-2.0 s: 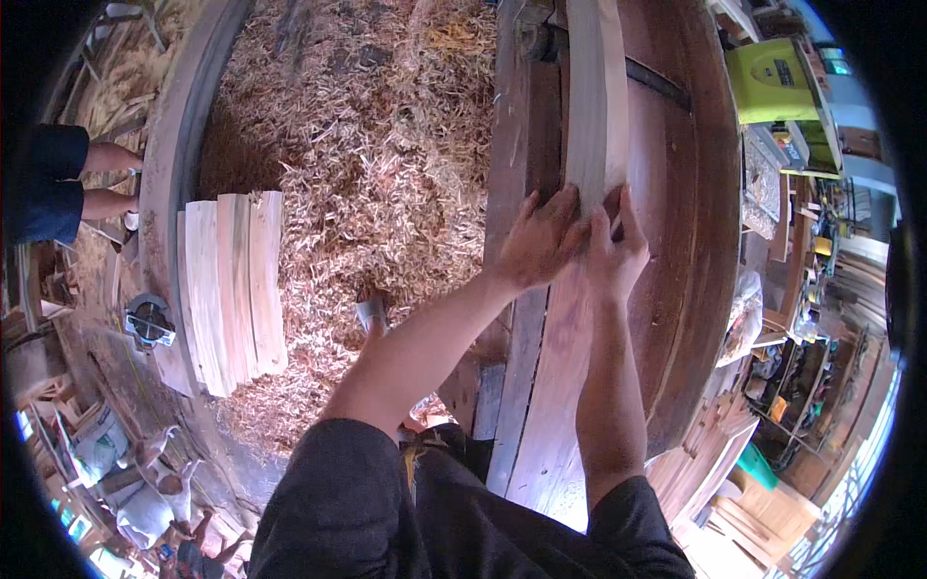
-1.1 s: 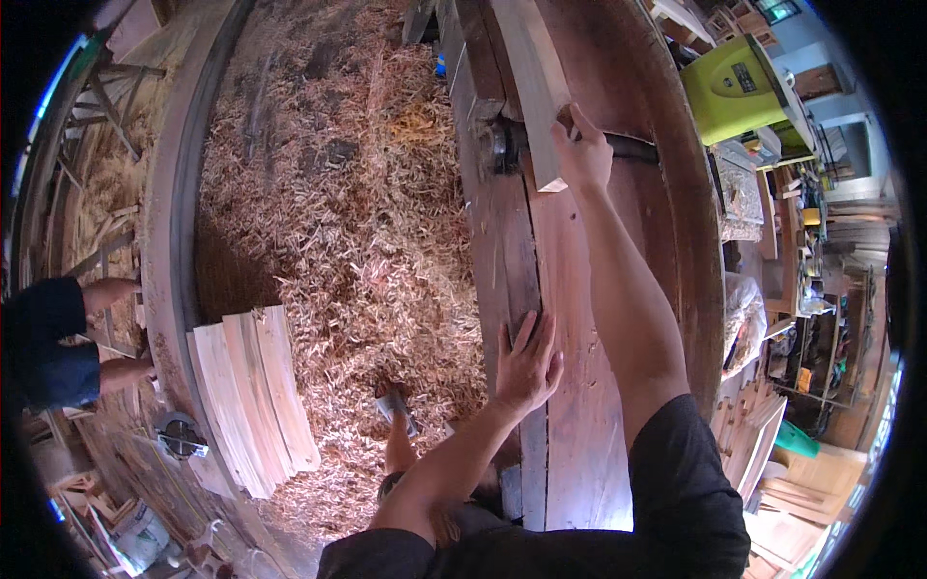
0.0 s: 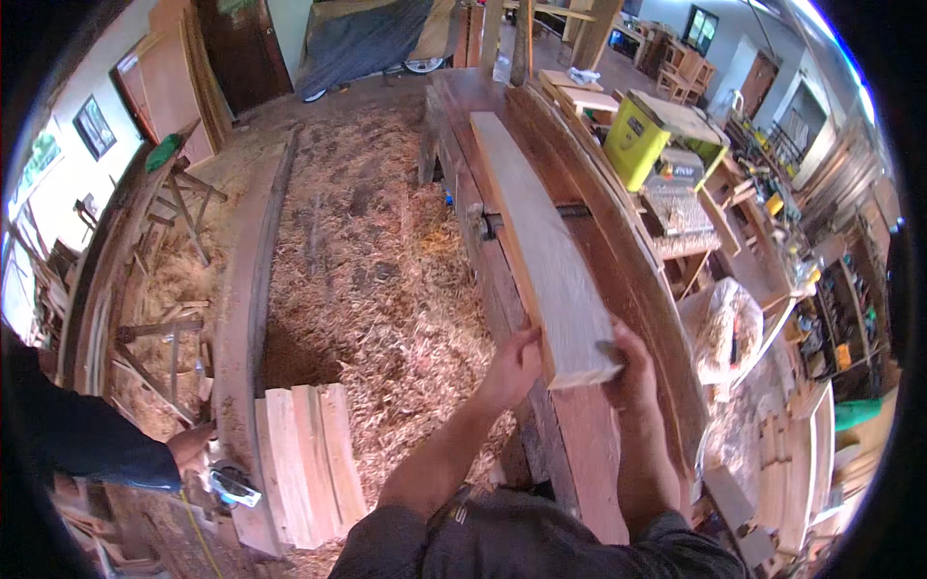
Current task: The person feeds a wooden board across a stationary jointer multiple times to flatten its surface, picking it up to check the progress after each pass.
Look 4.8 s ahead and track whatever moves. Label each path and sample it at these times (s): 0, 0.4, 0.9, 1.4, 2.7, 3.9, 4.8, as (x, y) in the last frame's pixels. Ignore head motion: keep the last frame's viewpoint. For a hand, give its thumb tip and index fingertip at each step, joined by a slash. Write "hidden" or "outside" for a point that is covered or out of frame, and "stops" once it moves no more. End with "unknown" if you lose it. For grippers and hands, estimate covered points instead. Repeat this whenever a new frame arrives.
long pale wooden board: (536, 232) (612, 280) (567, 304) (602, 361) (544, 387) (423, 515) (401, 475)
left hand: (539, 331)/(543, 317) (556, 326)/(607, 307) (568, 362)/(576, 352) (566, 430)/(566, 417) (530, 492)/(524, 491) outside (354, 487)/(329, 467)
right hand: (621, 326)/(597, 310) (711, 316)/(664, 303) (607, 437)/(644, 384) (586, 488)/(581, 470) (531, 521)/(523, 510) (485, 476)/(463, 446) (553, 529)/(572, 501)

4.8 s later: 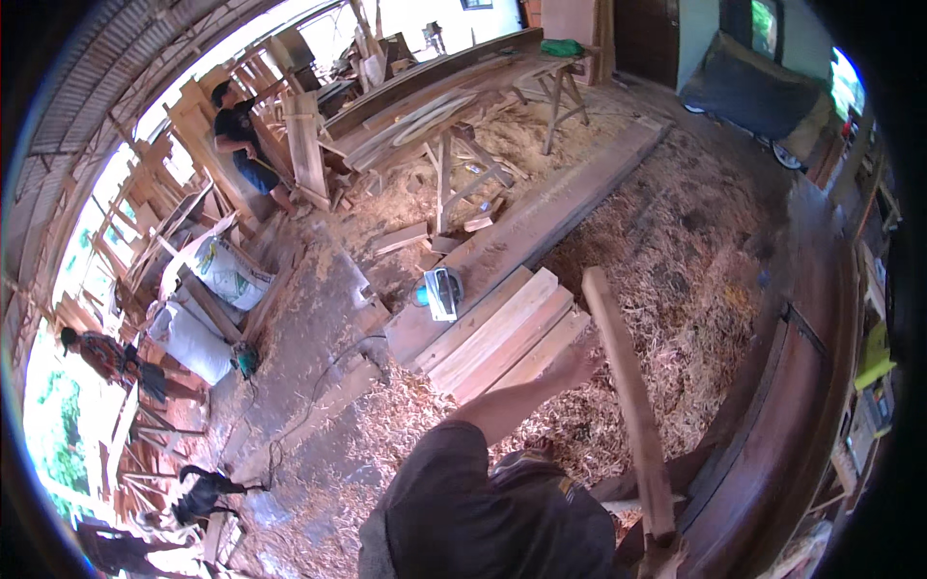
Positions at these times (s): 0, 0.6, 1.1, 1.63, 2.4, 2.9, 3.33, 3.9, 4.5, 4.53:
long pale wooden board: (633, 398) (729, 543) (706, 548) (732, 514) (750, 499) (768, 463) (786, 419) (799, 366) (812, 316) (812, 311)
left hand: (614, 368)/(614, 340) (640, 502)/(646, 486) (693, 511)/(698, 496) (709, 556)/(707, 517) (740, 521)/(738, 501) (751, 493)/(741, 474) (767, 429)/(764, 417) (766, 418)/(772, 401) (766, 426)/(774, 407) (766, 426)/(774, 407)
right hand: (654, 538)/(687, 531) outside outside outside outside outside (716, 531)/(736, 528) (773, 431)/(786, 432) (806, 346)/(809, 354) (808, 341)/(810, 349)

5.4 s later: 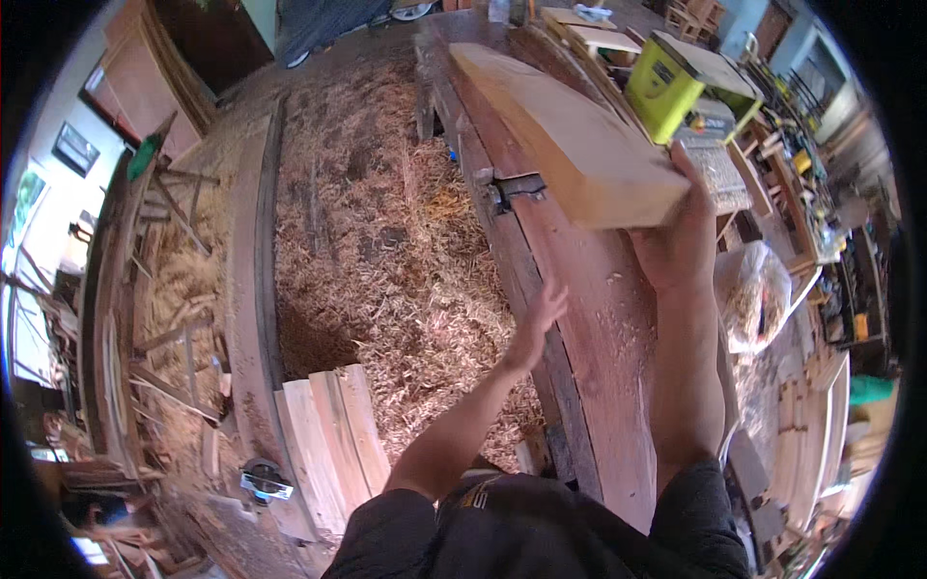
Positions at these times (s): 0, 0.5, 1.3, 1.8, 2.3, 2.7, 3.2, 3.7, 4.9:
long pale wooden board: (550, 123) (589, 177) (573, 329) (613, 489) (630, 521) (629, 525) (639, 511) (637, 510) (414, 554)
left hand: (546, 293)/(549, 271) (550, 315)/(564, 236) (522, 228)/(542, 237) (612, 502)/(604, 499) (651, 503)/(661, 480) (647, 507)/(653, 487) (649, 514)/(652, 493) (642, 518)/(660, 485) outside/(469, 565)
right hand: (676, 153)/(652, 149) (705, 195)/(659, 192) (637, 505)/(642, 465) outside outside (566, 514)/(562, 514) (558, 508)/(558, 509) (564, 518)/(568, 518) outside/(614, 577)

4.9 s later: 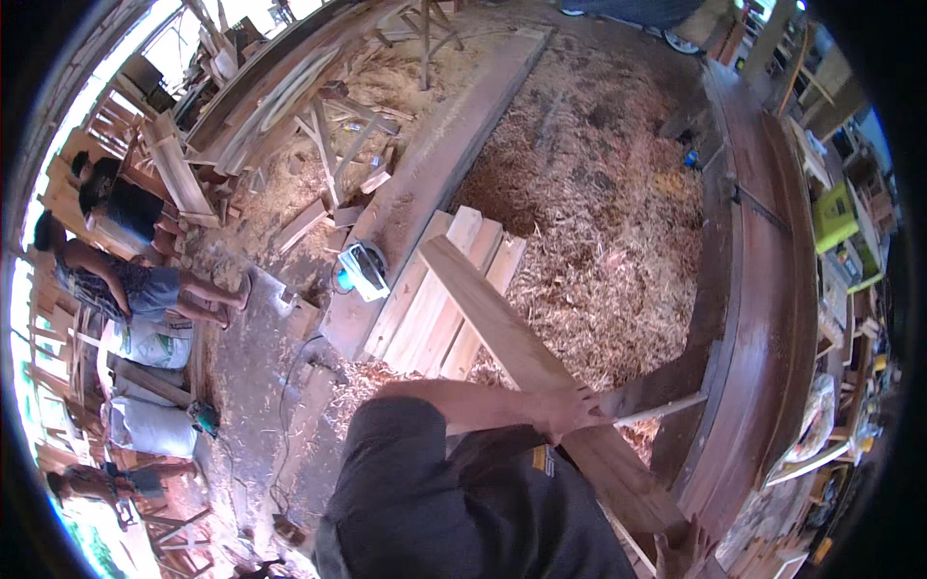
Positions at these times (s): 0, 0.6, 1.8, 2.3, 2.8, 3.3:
long pale wooden board: (547, 391) (514, 231) (401, 45) (339, 35) (309, 40) (314, 55)
left hand: (552, 445)/(614, 419) (550, 265)/(578, 221) (427, 43)/(430, 20) (359, 29)/(355, 13) (321, 41)/(310, 28) (327, 32)/(320, 36)
right hand: (658, 537)/(694, 513) (707, 330)/(723, 281) (526, 33)/(520, 12) (431, 0)/outside (364, 5)/outside (368, 15)/(354, 12)

